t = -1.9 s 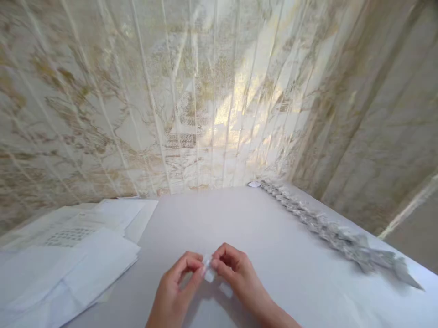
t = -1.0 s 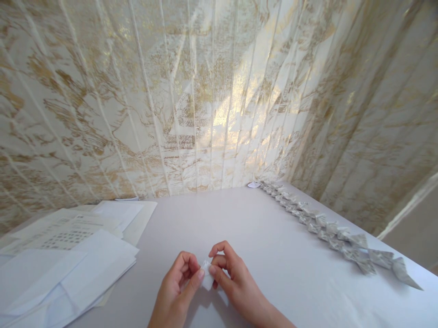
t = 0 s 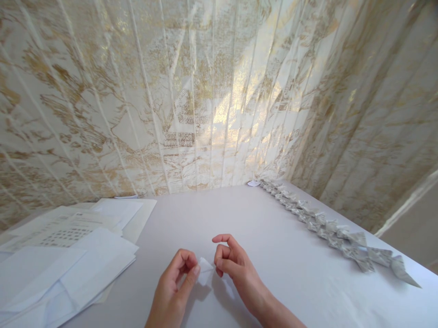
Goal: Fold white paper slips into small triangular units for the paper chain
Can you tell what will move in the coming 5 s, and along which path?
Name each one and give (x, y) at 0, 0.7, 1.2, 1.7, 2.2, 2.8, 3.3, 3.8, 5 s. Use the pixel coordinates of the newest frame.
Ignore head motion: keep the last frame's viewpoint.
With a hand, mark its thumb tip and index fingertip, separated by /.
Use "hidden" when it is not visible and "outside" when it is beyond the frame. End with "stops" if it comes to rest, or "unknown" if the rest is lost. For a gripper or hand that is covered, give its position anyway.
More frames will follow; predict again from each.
small folded white paper slip: (205, 272) (208, 281) (207, 278) (229, 294) (232, 299) (229, 297) (228, 299) (235, 300) (237, 301)
left hand: (200, 262)/(195, 271) (204, 267)/(199, 274) (203, 269)/(200, 275) (203, 287)/(220, 283) (204, 298)/(217, 299) (206, 289)/(210, 291) (207, 282)/(208, 294) (204, 306)/(221, 310) (209, 316)/(228, 319)
right hand: (216, 264)/(214, 245) (217, 253)/(212, 252) (204, 277)/(207, 253) (215, 284)/(204, 252) (219, 297)/(202, 262) (218, 286)/(207, 256) (215, 285)/(205, 258) (225, 304)/(200, 279) (228, 308)/(203, 285)

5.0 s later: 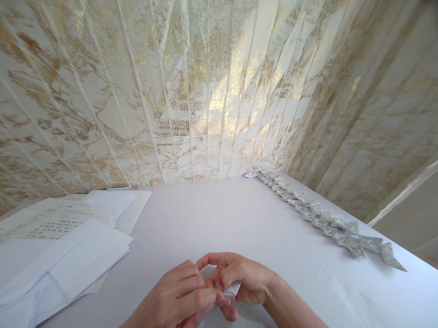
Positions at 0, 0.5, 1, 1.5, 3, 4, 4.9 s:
small folded white paper slip: (232, 289) (232, 289) (232, 288) (231, 285) (222, 287) (230, 270) (222, 289)
left hand: (203, 304)/(222, 306) (204, 301)/(222, 303) (205, 299)/(221, 302) (203, 289)/(218, 291) (201, 273)/(205, 276) (203, 279)/(206, 291) (200, 268)/(203, 285)
right hand: (223, 295)/(197, 274) (222, 294)/(198, 274) (222, 295)/(199, 275) (224, 288)/(200, 259) (214, 274)/(204, 245) (221, 265)/(210, 237) (210, 275)/(203, 246)

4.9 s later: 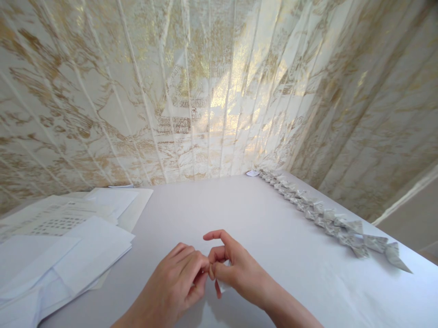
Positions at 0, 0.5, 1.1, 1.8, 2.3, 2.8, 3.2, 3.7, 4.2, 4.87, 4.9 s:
small folded white paper slip: (223, 287) (226, 277) (222, 289) (230, 271) (210, 256) (205, 257) (217, 248) (200, 256) stops
left hand: (201, 265)/(205, 283) (201, 266)/(205, 274) (199, 268)/(202, 281) (200, 266)/(200, 276) (209, 258)/(204, 277) (205, 255)/(200, 270) (205, 254)/(214, 265) (195, 242)/(190, 268) (200, 244)/(199, 266) (201, 251)/(197, 268) (201, 251)/(197, 268)
right hand: (211, 273)/(204, 244) (218, 266)/(210, 237) (213, 273)/(204, 242) (220, 262)/(212, 234) (211, 252)/(206, 233) (204, 250)/(213, 264) (219, 252)/(216, 255) (209, 265)/(194, 254) (209, 257)/(196, 260) (202, 269)/(201, 267) (201, 269)/(202, 268)

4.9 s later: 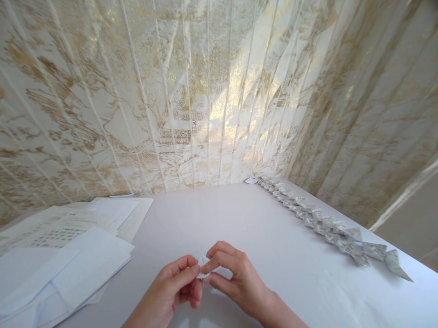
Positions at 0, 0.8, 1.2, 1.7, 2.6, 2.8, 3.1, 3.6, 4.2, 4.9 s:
left hand: (201, 261)/(197, 280) (205, 262)/(204, 280) (207, 263)/(207, 282) (203, 266)/(200, 279) (205, 267)/(197, 294) (206, 271)/(197, 297) (204, 269)/(196, 294) (197, 265)/(201, 258) (200, 265)/(199, 269) (201, 265)/(199, 275)
right hand: (201, 280)/(202, 279) (209, 260)/(216, 269) (205, 260)/(215, 268) (205, 259)/(206, 257) (201, 269)/(212, 290) (200, 272)/(216, 294) (201, 268)/(221, 284) (207, 265)/(204, 265) (205, 268)/(202, 269) (209, 270)/(200, 270)

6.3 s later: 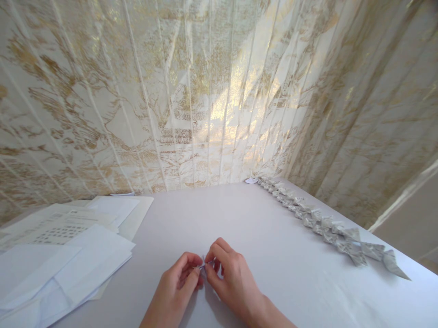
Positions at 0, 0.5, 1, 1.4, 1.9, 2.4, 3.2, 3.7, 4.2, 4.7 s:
small folded white paper slip: (203, 264) (202, 261) (201, 265) (194, 267) (197, 268) (201, 267) (205, 258) (208, 265) (207, 265) (205, 270)
left hand: (201, 265)/(203, 268) (191, 261)/(197, 260) (205, 271)/(200, 254) (204, 264)/(198, 262) (202, 262)/(202, 263) (198, 263)/(205, 260) (192, 267)/(198, 266) (202, 274)/(200, 281) (201, 273)/(201, 275) (200, 280)/(196, 284)
right hand: (213, 267)/(208, 270) (215, 252)/(214, 257) (213, 256)/(211, 262) (207, 260)/(210, 254) (207, 262)/(205, 266) (211, 263)/(208, 269) (223, 257)/(212, 256) (220, 267)/(206, 262) (219, 266)/(205, 260) (220, 267)/(203, 258)

